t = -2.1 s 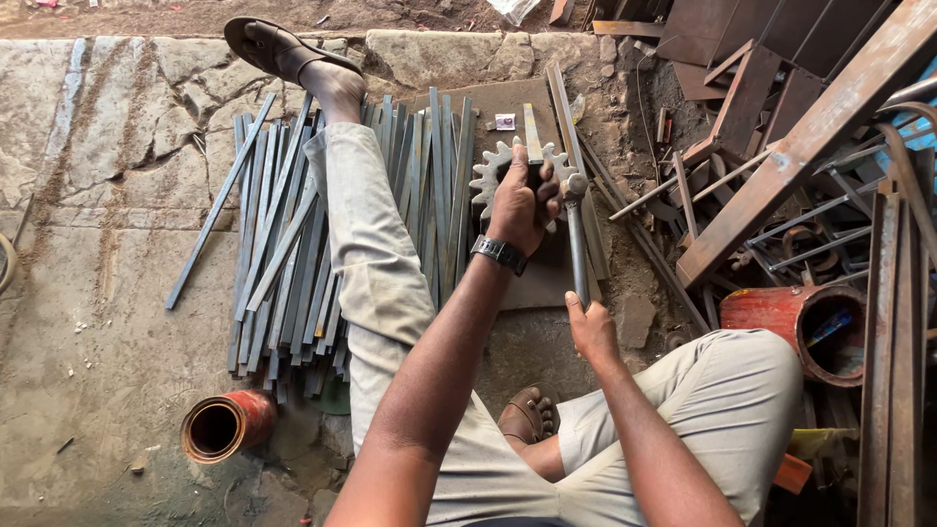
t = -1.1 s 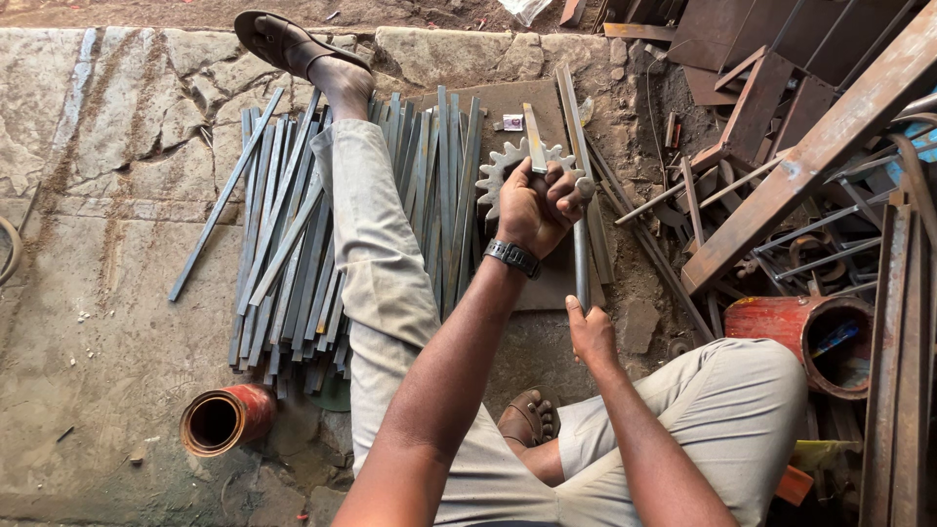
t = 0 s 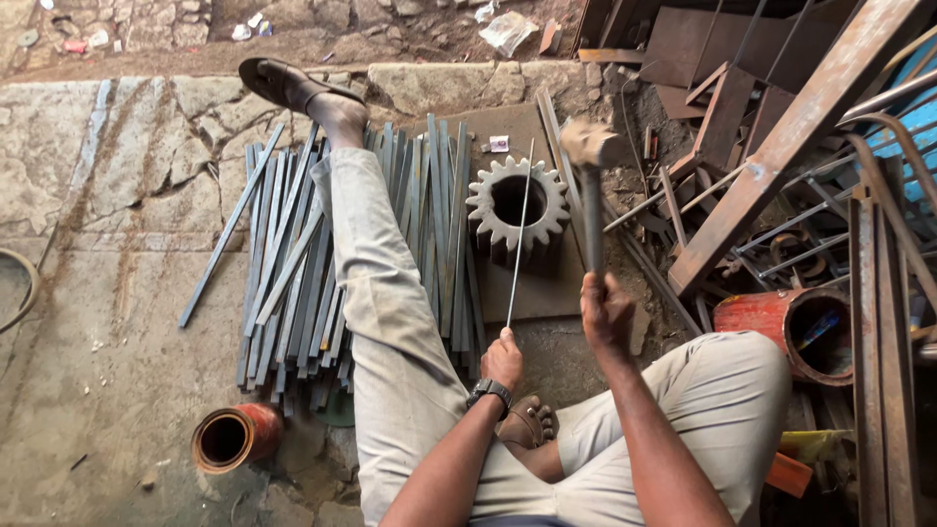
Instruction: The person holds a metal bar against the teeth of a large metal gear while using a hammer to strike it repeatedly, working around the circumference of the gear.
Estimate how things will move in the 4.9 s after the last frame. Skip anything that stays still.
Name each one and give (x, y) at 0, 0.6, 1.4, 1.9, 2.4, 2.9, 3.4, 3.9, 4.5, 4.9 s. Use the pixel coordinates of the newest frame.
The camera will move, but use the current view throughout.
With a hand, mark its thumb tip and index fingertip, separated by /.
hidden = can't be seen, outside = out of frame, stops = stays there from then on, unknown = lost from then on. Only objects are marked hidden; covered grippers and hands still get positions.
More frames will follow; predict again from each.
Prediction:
flat metal bar: (520, 239) (529, 228) (532, 158) (525, 156) (518, 163) (525, 167) (521, 151) (523, 136) (522, 155) (518, 132)
metal-handled hammer: (593, 212) (580, 242) (573, 245) (571, 246) (570, 229) (544, 237) (572, 239) (571, 240) (572, 236) (558, 219)
left hand: (504, 328)/(511, 348) (516, 307)/(534, 336) (522, 168)/(543, 189) (524, 174)/(535, 186) (512, 242)/(521, 258) (510, 253)/(520, 277) (515, 172)/(530, 186) (518, 146)/(537, 166) (526, 249)/(520, 274) (524, 222)/(505, 246)
right hand: (592, 275)/(585, 294) (582, 282)/(582, 316) (570, 287)/(574, 318) (570, 288)/(572, 316) (573, 279)/(569, 308) (551, 275)/(564, 303) (571, 286)/(575, 318) (568, 287)/(571, 315) (574, 287)/(572, 317) (565, 277)/(573, 295)

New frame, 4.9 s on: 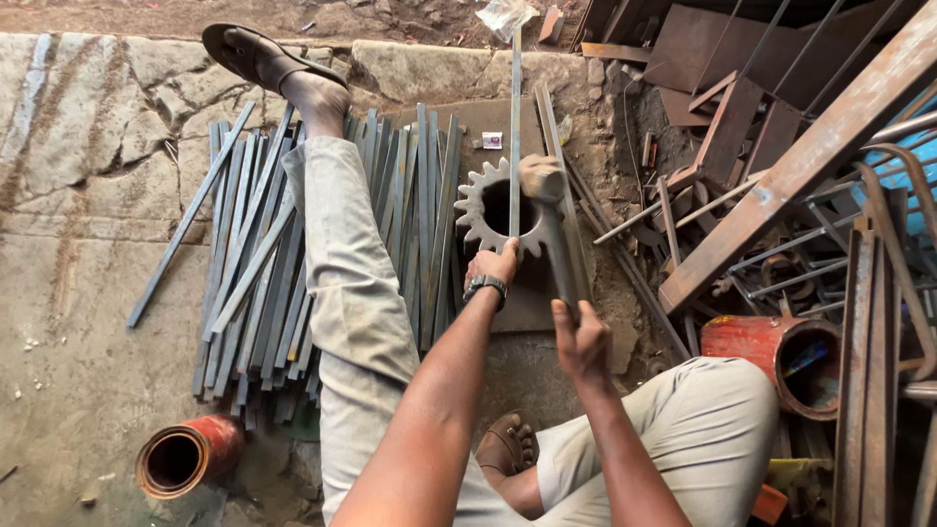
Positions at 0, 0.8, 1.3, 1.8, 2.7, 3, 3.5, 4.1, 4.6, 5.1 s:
flat metal bar: (515, 139) (506, 213) (531, 162) (530, 158) (513, 186) (514, 197) (520, 174) (523, 170) (515, 169) (515, 178)
metal-handled hammer: (555, 242) (561, 272) (566, 265) (564, 264) (571, 246) (540, 255) (560, 270) stops
left hand: (516, 237)/(494, 260) (489, 286)/(494, 302) (523, 176)/(538, 196) (524, 175)/(542, 195) (492, 276)/(505, 306) (494, 282)/(505, 310) (505, 188)/(540, 197) (514, 189)/(541, 187) (507, 182)/(531, 199) (500, 194)/(530, 204)
right hand: (560, 307)/(566, 324) (556, 318)/(558, 351) (560, 314)/(562, 347) (557, 314)/(560, 346) (568, 312)/(570, 333) (547, 307)/(555, 329) (559, 320)/(561, 347) stops

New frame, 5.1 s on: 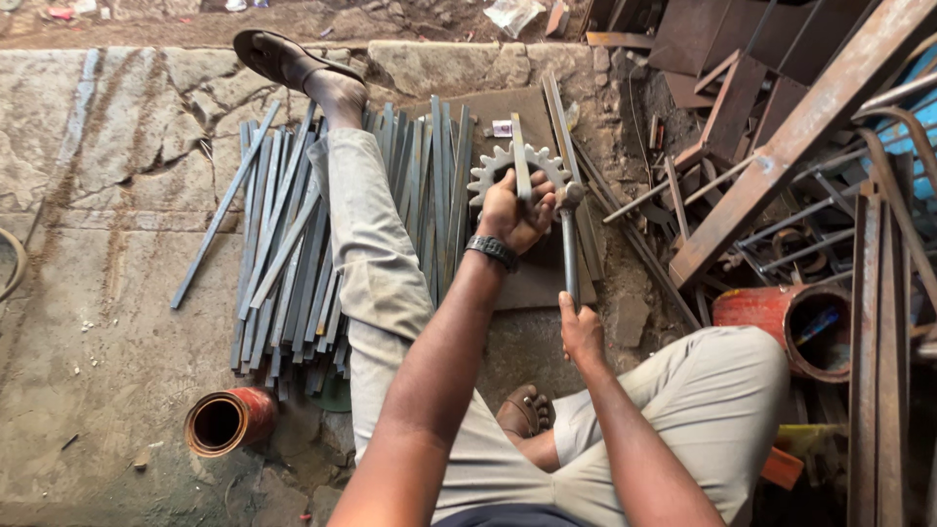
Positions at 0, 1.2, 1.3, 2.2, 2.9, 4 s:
flat metal bar: (520, 158) (533, 187) (537, 175) (534, 138) (536, 139) (520, 181)
left hand: (506, 174)/(534, 181) (533, 244)/(541, 252) (538, 208)/(558, 218) (522, 152)/(549, 158) (525, 148)/(545, 162) (502, 263)/(508, 284)
right hand: (563, 293)/(565, 325) (567, 291)/(568, 319) (562, 290)/(570, 312) (557, 293)/(560, 320) (556, 293)/(557, 322) (561, 290)/(563, 304)

